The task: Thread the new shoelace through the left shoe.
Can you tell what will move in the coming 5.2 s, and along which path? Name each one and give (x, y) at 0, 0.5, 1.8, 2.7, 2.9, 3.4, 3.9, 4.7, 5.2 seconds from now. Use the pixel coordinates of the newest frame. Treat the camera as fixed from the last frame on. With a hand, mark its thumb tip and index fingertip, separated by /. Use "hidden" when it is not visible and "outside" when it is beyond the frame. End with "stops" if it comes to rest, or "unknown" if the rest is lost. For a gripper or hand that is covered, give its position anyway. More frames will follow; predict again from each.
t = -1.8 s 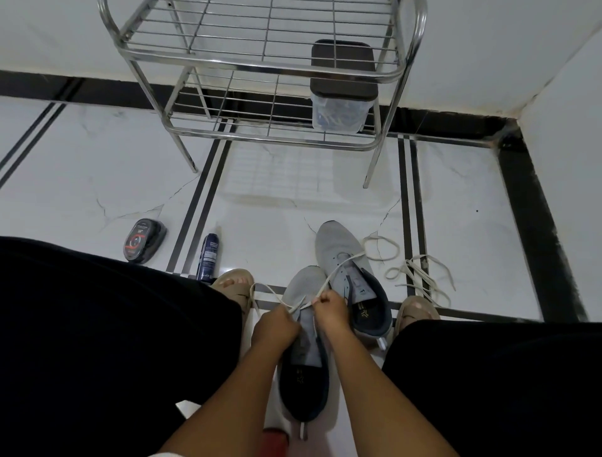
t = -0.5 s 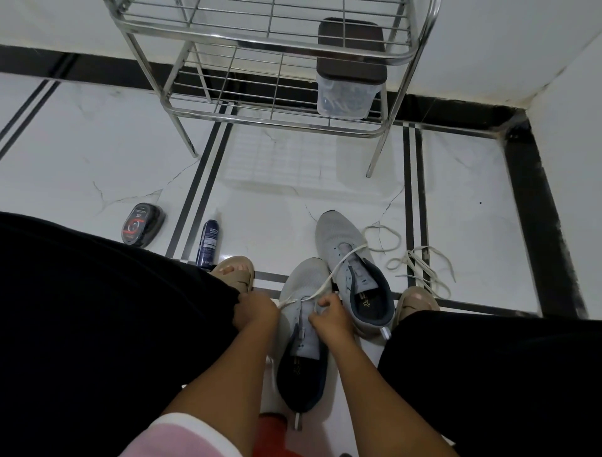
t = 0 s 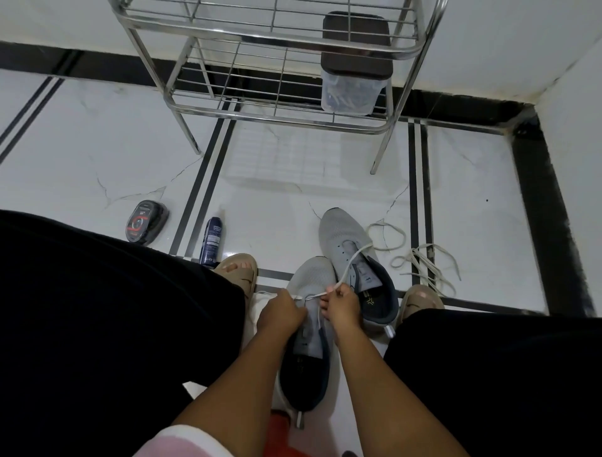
white shoelace: (312, 296) (310, 300) (334, 254) (347, 231) (326, 233) (311, 315) (301, 286) (288, 286) (285, 287)
gray sneaker: (307, 335) (307, 339) (309, 351) (309, 351) (309, 351) (309, 351) (309, 351) (313, 335) (313, 336)
left hand: (303, 304)/(287, 300) (281, 294)/(285, 298) (319, 267)/(323, 281) (329, 233)/(324, 246) (288, 236)/(283, 248) (340, 220)/(353, 211) (269, 217)/(275, 222) (313, 301)/(309, 310) (310, 301)/(312, 304)
right hand: (327, 288)/(324, 293) (319, 315)/(326, 311) (351, 228)/(343, 233) (413, 198)/(409, 197) (426, 202)/(425, 199) (357, 216)/(353, 217) (366, 247)/(353, 250) (328, 327)/(324, 327) (328, 326)/(325, 326)

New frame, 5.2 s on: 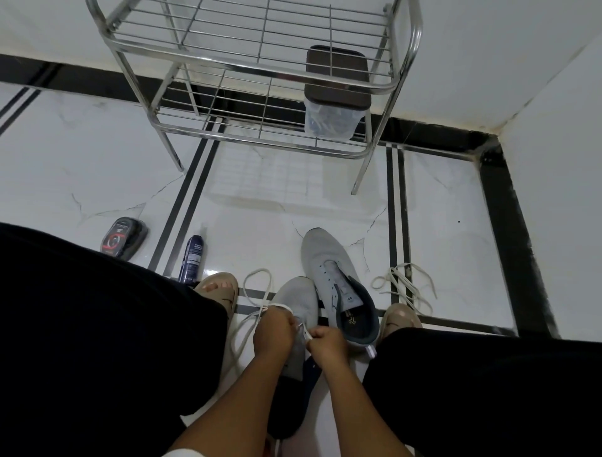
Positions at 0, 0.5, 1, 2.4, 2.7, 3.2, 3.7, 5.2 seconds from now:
white shoelace: (266, 307) (263, 307) (262, 310) (288, 320) (286, 315) (292, 318) (296, 319) (284, 319)
left hand: (291, 321)/(294, 324) (288, 322)/(293, 322) (286, 316)/(282, 313) (282, 331)/(268, 321) (276, 327)/(267, 321) (268, 313)/(268, 310) (263, 315)/(267, 313) (264, 319)/(268, 315)
right hand: (309, 346)/(306, 347) (302, 339)/(300, 345) (301, 340)/(294, 341) (337, 264)/(331, 265) (326, 312)/(321, 314) (307, 306)/(300, 297) (319, 318)/(316, 321) (302, 310)/(295, 305)

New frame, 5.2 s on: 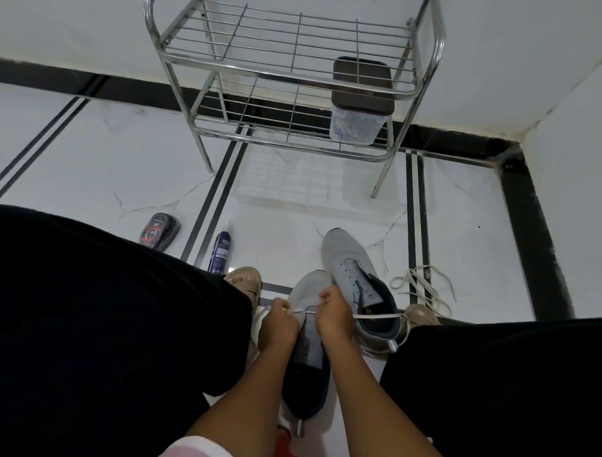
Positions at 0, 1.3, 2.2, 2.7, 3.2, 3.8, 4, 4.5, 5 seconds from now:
white shoelace: (307, 312) (317, 312) (310, 312) (323, 313) (319, 236) (362, 210) (364, 212) stops
gray sneaker: (308, 345) (316, 342) (316, 341) (325, 343) stops
left hand: (288, 311)/(291, 308) (304, 316)/(294, 318) (285, 310)/(281, 304) (299, 279)/(295, 288) (338, 140)/(323, 156) (400, 42)/(390, 8) (404, 33)/(397, 15) (421, 22)/(415, 16) (434, 20)/(419, 26)
right hand: (324, 303)/(317, 299) (329, 311)/(328, 316) (325, 306)/(330, 315) (334, 268)/(326, 266) (420, 61)/(417, 63) (433, 3)/(435, 6) outside outside outside

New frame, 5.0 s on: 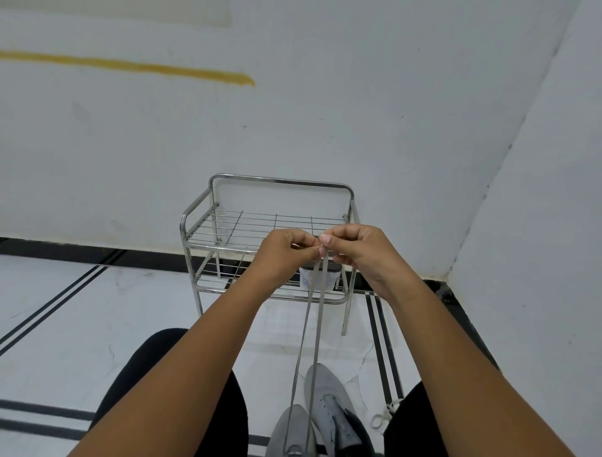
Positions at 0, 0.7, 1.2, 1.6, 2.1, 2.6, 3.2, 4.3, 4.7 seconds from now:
white shoelace: (310, 339) (309, 341) (269, 382) (304, 432) (288, 436) (286, 446) (289, 446) (295, 451) (297, 451)
gray sneaker: (293, 437) (293, 437) (293, 437) (293, 437) (292, 450) outside outside outside outside
left hand: (327, 248)/(323, 248) (324, 250)/(321, 251) (260, 243)/(261, 249) (255, 437)/(238, 441) outside outside outside outside outside
right hand: (320, 236)/(318, 238) (328, 234)/(323, 237) (364, 277)/(359, 278) (317, 431)/(318, 435) (305, 415)/(297, 419) outside (292, 456)/outside outside outside

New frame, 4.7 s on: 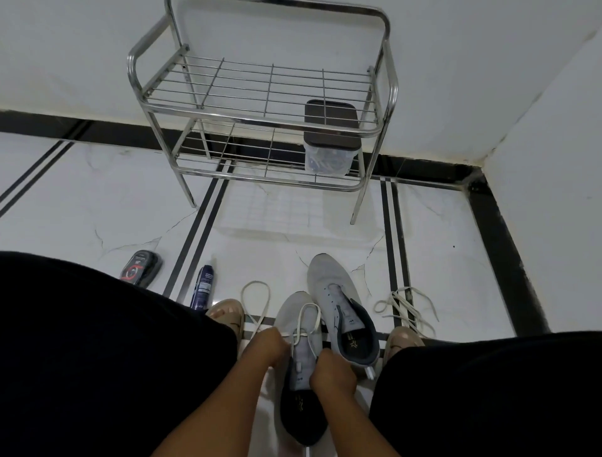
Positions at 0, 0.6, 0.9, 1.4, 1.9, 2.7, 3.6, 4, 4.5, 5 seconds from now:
white shoelace: (299, 334) (290, 338) (288, 339) (288, 339) (285, 325) (280, 318) (289, 344) (294, 336) (299, 335) (301, 336)
left hand: (281, 341)/(276, 343) (275, 326)/(264, 322) (269, 344)/(267, 342) (272, 336)/(269, 330) (291, 270)/(293, 278) (271, 251)/(269, 256) (312, 284)/(314, 291) (291, 327)/(290, 334) (293, 339)/(297, 345) (296, 339)/(299, 343)
right hand: (323, 367)/(322, 359) (320, 367)/(324, 357) (320, 367)/(325, 358) (319, 368)/(324, 357) (305, 340)/(315, 340) (323, 291)/(321, 296) (338, 281)/(326, 279) (300, 348)/(307, 349) (309, 346)/(314, 358) (312, 349)/(312, 358)

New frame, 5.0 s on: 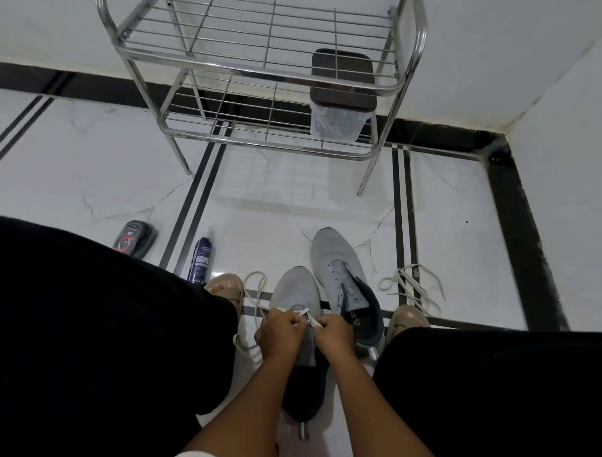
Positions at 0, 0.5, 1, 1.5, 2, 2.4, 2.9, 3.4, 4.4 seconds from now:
white shoelace: (303, 314) (302, 316) (309, 321) (303, 314) (295, 313) (291, 311) (281, 313) (281, 315) (299, 313)
gray sneaker: (303, 344) (302, 344) (298, 346) (296, 344) (295, 342) (294, 342) (291, 344) (287, 343) (294, 341)
left hand: (298, 317)/(301, 321) (303, 321)/(297, 310) (288, 329)/(275, 323) (274, 324)/(269, 322) (270, 318)/(270, 320) (283, 314)/(265, 317) (276, 327)/(277, 327) (272, 325)/(276, 327) (282, 319)/(276, 324)
right hand: (314, 328)/(314, 337) (314, 315)/(313, 319) (421, 224)/(418, 225) (351, 310)/(354, 305) (320, 314)/(317, 316) (328, 281)/(339, 274) (298, 315)/(294, 314) (290, 322)/(286, 324) (319, 335)/(323, 326)

